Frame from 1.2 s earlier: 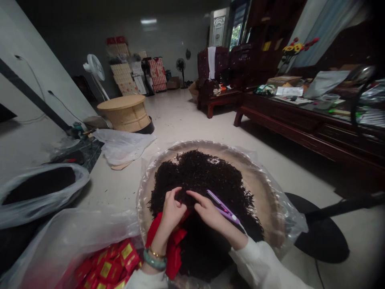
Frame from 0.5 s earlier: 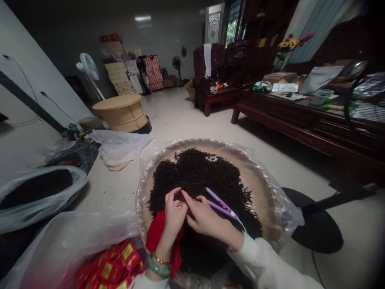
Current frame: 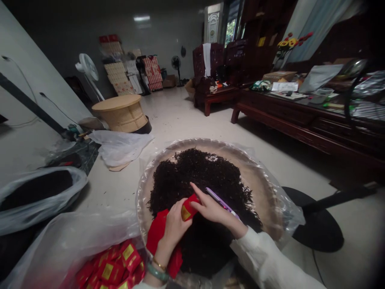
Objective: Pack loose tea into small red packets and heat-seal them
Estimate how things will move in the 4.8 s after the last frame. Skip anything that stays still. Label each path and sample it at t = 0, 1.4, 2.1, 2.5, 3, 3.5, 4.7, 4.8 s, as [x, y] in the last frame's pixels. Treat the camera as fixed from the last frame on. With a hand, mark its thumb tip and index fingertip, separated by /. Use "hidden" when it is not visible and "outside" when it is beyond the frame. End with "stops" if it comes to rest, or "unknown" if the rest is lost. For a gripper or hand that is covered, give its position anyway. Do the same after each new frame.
red tea packet with gold label: [189, 209] [196, 224] [197, 231] [199, 232] [201, 227] [200, 239] [198, 234] [197, 234]
purple heat-sealing iron: [223, 204] [223, 204] [223, 204] [223, 204] [223, 204] [223, 204] [204, 214] [201, 214]
left hand: [187, 218]/[187, 199] [202, 223]/[199, 212] [196, 210]/[198, 213] [209, 229]/[203, 222] [209, 252]/[206, 240] [211, 225]/[207, 222] [206, 227]/[201, 220] [206, 227]/[201, 220]
right hand: [192, 203]/[189, 182] [193, 210]/[184, 193] [192, 205]/[192, 208] [187, 209]/[197, 211] [190, 204]/[200, 207] [186, 208]/[197, 214] [207, 224]/[198, 214] [203, 221]/[197, 218]

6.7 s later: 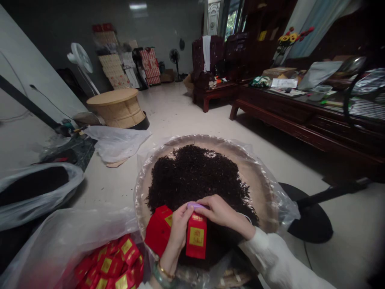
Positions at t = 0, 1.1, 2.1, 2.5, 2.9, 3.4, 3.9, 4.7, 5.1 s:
red tea packet with gold label: [196, 235] [197, 229] [196, 224] [196, 233] [173, 209] [128, 249] stops
red tea packet with gold label: [167, 220] [167, 220] [167, 220] [167, 220] [168, 221] [169, 223] [178, 225] [183, 256] [190, 217]
purple heat-sealing iron: [198, 207] [200, 202] [211, 197] stops
left hand: [196, 206]/[198, 205] [203, 214]/[202, 212] [197, 207]/[197, 204] [193, 206]/[194, 214] unknown
right hand: [193, 208]/[196, 214] [195, 202]/[195, 204] [193, 200]/[197, 207] [194, 210]/[197, 218] [191, 201]/[186, 194] [197, 198]/[193, 192] [185, 215]/[176, 204] [185, 235]/[190, 238] [187, 221]/[183, 220]

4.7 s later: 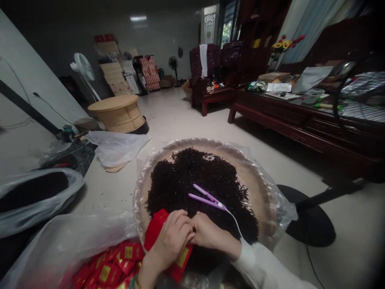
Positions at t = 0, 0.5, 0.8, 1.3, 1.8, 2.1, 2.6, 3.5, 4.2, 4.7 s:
red tea packet with gold label: [181, 258] [188, 220] [191, 223] [190, 224] [187, 222] [182, 219] [164, 213] [175, 208] [181, 206] [180, 207]
handful of dark tea leaves: hidden hidden hidden hidden hidden hidden hidden [199, 200] [194, 190] hidden
left hand: [189, 228]/[191, 228] [184, 226]/[188, 212] [188, 229]/[191, 212] [188, 228]/[191, 214] [181, 228]/[188, 211] [179, 223]/[183, 209] [168, 211]/[162, 202] [180, 210]/[172, 200] [186, 210]/[179, 197] [185, 212]/[178, 198]
right hand: [184, 238]/[189, 242] [186, 224]/[182, 223] [187, 233]/[183, 232] [189, 219]/[183, 231] [186, 213]/[177, 226] [190, 210]/[183, 226] [187, 233]/[179, 198] [202, 185]/[196, 189] [203, 174]/[193, 178] [189, 200]/[179, 191]

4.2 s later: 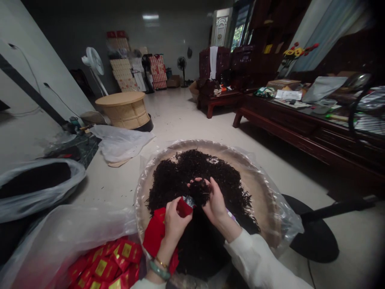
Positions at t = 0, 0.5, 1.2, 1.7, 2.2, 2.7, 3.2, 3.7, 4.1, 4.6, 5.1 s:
red tea packet with gold label: [184, 207] [183, 208] [183, 209] [185, 212] [190, 214] [185, 218] [186, 218] [186, 215] [189, 224] [194, 227] [196, 226]
left hand: [188, 211]/[181, 197] [187, 213]/[180, 198] [186, 212]/[179, 198] [194, 221]/[189, 206] [198, 227]/[193, 213] [193, 221]/[189, 215] [193, 223]/[189, 213] [188, 211]/[188, 208] [190, 203]/[189, 207] [194, 207]/[194, 210] [204, 226]/[197, 210]
right hand: [209, 176]/[199, 179] [192, 202]/[183, 192] [187, 216]/[188, 207] [192, 211]/[191, 213] [193, 210]/[191, 211] [196, 218]/[191, 209] [193, 223]/[193, 217] [191, 218]/[192, 214] [190, 209]/[195, 211] [190, 205]/[198, 209] [195, 194]/[204, 202]

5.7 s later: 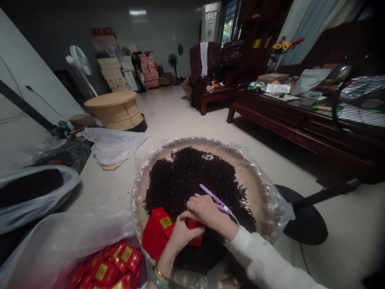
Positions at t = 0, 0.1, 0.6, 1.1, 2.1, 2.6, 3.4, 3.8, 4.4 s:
red tea packet with gold label: [195, 231] [196, 233] [190, 222] [191, 221] [195, 229] stops
purple heat-sealing iron: [215, 201] [215, 201] [207, 197] [204, 200] [198, 208] [196, 208] [197, 204] stops
left hand: [203, 228]/[199, 222] [204, 228]/[200, 220] [195, 214]/[193, 209] [200, 216]/[196, 210] [189, 203]/[191, 203] [190, 208]/[191, 203] [186, 206]/[198, 212] stops
right hand: [181, 216]/[190, 213] [181, 213]/[191, 212] [208, 204]/[207, 195] [202, 209]/[197, 196] [194, 215]/[194, 214] [193, 212]/[194, 214] [195, 207]/[194, 207] stops

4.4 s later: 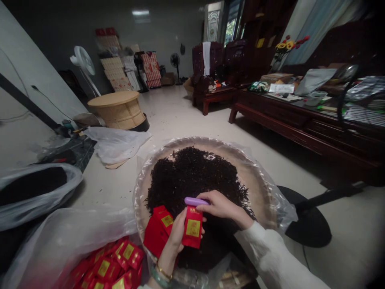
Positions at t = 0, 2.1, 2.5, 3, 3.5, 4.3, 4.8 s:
red tea packet with gold label: [193, 227] [119, 239] [125, 254] stops
red tea packet with gold label: [166, 220] [167, 222] [168, 224] [167, 224] [175, 214] [178, 258] [185, 218]
purple heat-sealing iron: [199, 202] [226, 201] stops
left hand: [188, 206]/[197, 210] [160, 210]/[158, 205] [159, 212]/[157, 210] [158, 212]/[157, 210] [170, 207]/[174, 205] [197, 232]/[197, 228] [179, 208]/[183, 206]
right hand: [196, 208]/[195, 206] [181, 206]/[175, 203] [194, 205]/[191, 206] [198, 206]/[196, 206] [188, 210]/[180, 200] [187, 243]/[190, 244] [196, 210]/[191, 217]

